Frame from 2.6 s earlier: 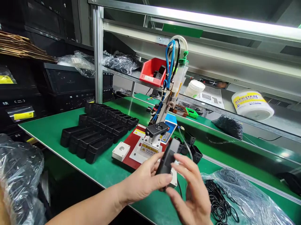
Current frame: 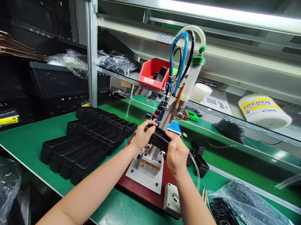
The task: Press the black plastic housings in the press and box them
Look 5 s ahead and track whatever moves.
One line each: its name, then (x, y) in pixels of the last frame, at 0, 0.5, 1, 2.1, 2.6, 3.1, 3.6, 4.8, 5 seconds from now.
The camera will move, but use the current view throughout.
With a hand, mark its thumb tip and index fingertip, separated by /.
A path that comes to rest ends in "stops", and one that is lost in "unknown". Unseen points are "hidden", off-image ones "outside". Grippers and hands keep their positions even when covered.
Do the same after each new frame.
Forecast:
right hand: (174, 139)/(165, 134) (176, 137)/(166, 133) (176, 139)/(166, 134) (173, 139)/(167, 133) (172, 139)/(165, 133) (172, 134)/(166, 133) (174, 138)/(166, 133) (166, 135)/(165, 135) (168, 136)/(165, 133)

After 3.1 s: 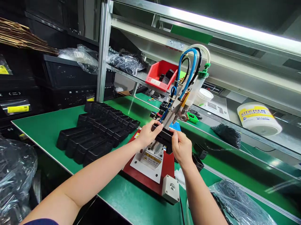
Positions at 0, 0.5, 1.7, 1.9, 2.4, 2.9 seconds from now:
right hand: (174, 132)/(168, 131) (176, 136)/(169, 132) (169, 133)/(167, 133) (171, 134)/(168, 131) (172, 132)/(167, 131) (177, 137)/(175, 130)

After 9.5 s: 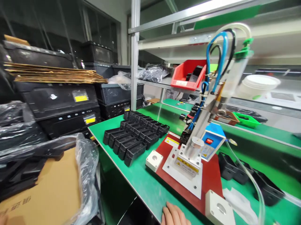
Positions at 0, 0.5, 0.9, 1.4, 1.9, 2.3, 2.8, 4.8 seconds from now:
black ribbed plastic panel: hidden hidden hidden (136, 201) (184, 197) (206, 156) (199, 143) (197, 142)

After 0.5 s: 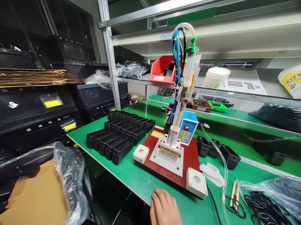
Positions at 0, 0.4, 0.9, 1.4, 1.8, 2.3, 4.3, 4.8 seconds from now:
black ribbed plastic panel: hidden hidden (121, 188) (165, 176) (180, 138) (177, 129) stops
right hand: (155, 201)/(152, 195) (154, 207)/(152, 198) (136, 212)/(148, 183) (170, 186)/(174, 172) (183, 143)/(189, 135) (181, 131)/(183, 127) (250, 182)/(256, 186) unknown

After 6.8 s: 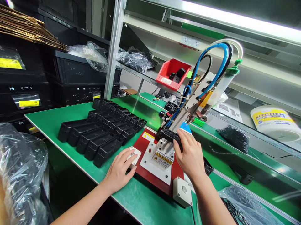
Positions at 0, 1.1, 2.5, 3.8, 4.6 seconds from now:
right hand: (175, 141)/(176, 131) (180, 197)/(185, 188) (183, 200)/(182, 193) stops

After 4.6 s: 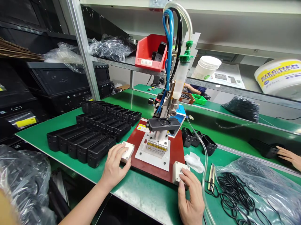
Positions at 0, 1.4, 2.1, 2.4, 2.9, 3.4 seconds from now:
black ribbed plastic panel: (164, 124) (164, 124) (164, 124) (164, 124) (158, 124) (158, 124)
right hand: (181, 183)/(180, 176) (181, 183)/(180, 176) (181, 183)/(179, 176) (183, 174)/(182, 168) (152, 132)/(152, 116) (152, 132)/(153, 117)

